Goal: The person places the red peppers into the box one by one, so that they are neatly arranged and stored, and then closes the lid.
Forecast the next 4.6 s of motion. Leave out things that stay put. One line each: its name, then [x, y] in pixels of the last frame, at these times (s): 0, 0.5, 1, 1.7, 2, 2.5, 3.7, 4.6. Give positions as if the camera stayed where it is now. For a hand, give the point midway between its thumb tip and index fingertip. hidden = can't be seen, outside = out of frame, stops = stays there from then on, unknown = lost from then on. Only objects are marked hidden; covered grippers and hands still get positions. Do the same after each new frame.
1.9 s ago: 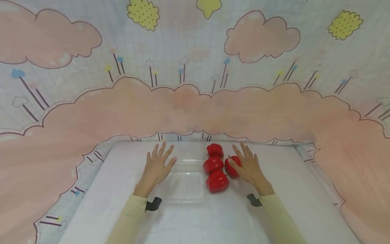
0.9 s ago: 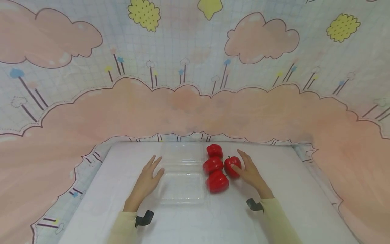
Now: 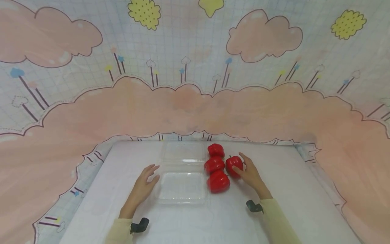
red bell pepper: [234, 167] [234, 167] [234, 166] [237, 165] [240, 163] [240, 158] [217, 163] [198, 171]
right hand: [232, 160] [231, 161] [231, 162] [233, 161] [237, 160] [236, 155] [213, 162] [193, 171]

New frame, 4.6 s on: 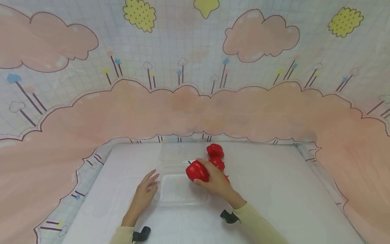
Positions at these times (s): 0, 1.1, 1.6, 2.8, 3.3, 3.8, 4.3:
red bell pepper: [197, 172] [179, 178] [175, 177] stops
right hand: [192, 172] [174, 176] [171, 177] [170, 175] [171, 175] [171, 175] [174, 172]

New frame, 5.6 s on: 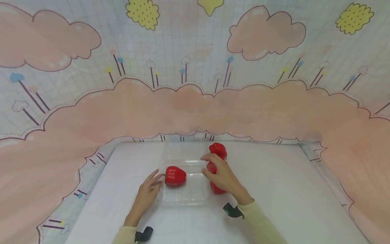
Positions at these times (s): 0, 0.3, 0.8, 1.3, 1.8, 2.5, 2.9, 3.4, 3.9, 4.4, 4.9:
red bell pepper: [218, 186] [218, 186] [218, 186] [218, 186] [218, 186] [218, 186] [221, 182] [223, 182] [225, 183] [225, 180] [224, 176]
right hand: [198, 165] [203, 165] [212, 168] [219, 171] [222, 176] [222, 178] [221, 180] [223, 178] [224, 177] [225, 174] [223, 172]

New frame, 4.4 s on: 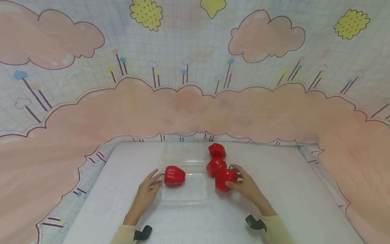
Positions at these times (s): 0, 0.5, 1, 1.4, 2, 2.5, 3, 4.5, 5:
red bell pepper: [225, 180] [224, 175] [218, 173] [214, 172] [208, 171] [200, 171] [193, 173] [179, 184] [178, 188]
right hand: [224, 174] [222, 172] [217, 169] [213, 169] [207, 168] [198, 169] [191, 171] [178, 183] [175, 186]

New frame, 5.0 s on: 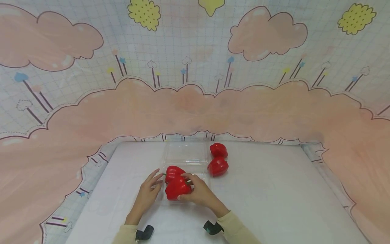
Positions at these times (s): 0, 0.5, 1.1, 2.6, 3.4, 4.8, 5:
right hand: [176, 186] [177, 188] [177, 189] [178, 183] [190, 176] [217, 164] [220, 163]

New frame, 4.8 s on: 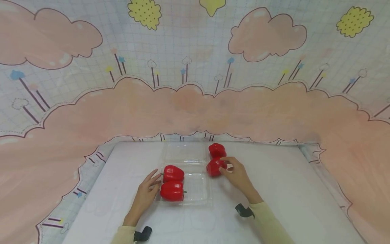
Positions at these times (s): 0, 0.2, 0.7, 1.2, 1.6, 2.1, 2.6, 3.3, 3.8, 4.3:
right hand: [216, 164] [219, 163] [221, 163] [220, 163] [218, 163] [219, 163] [221, 161] [222, 158] [219, 158] [214, 159]

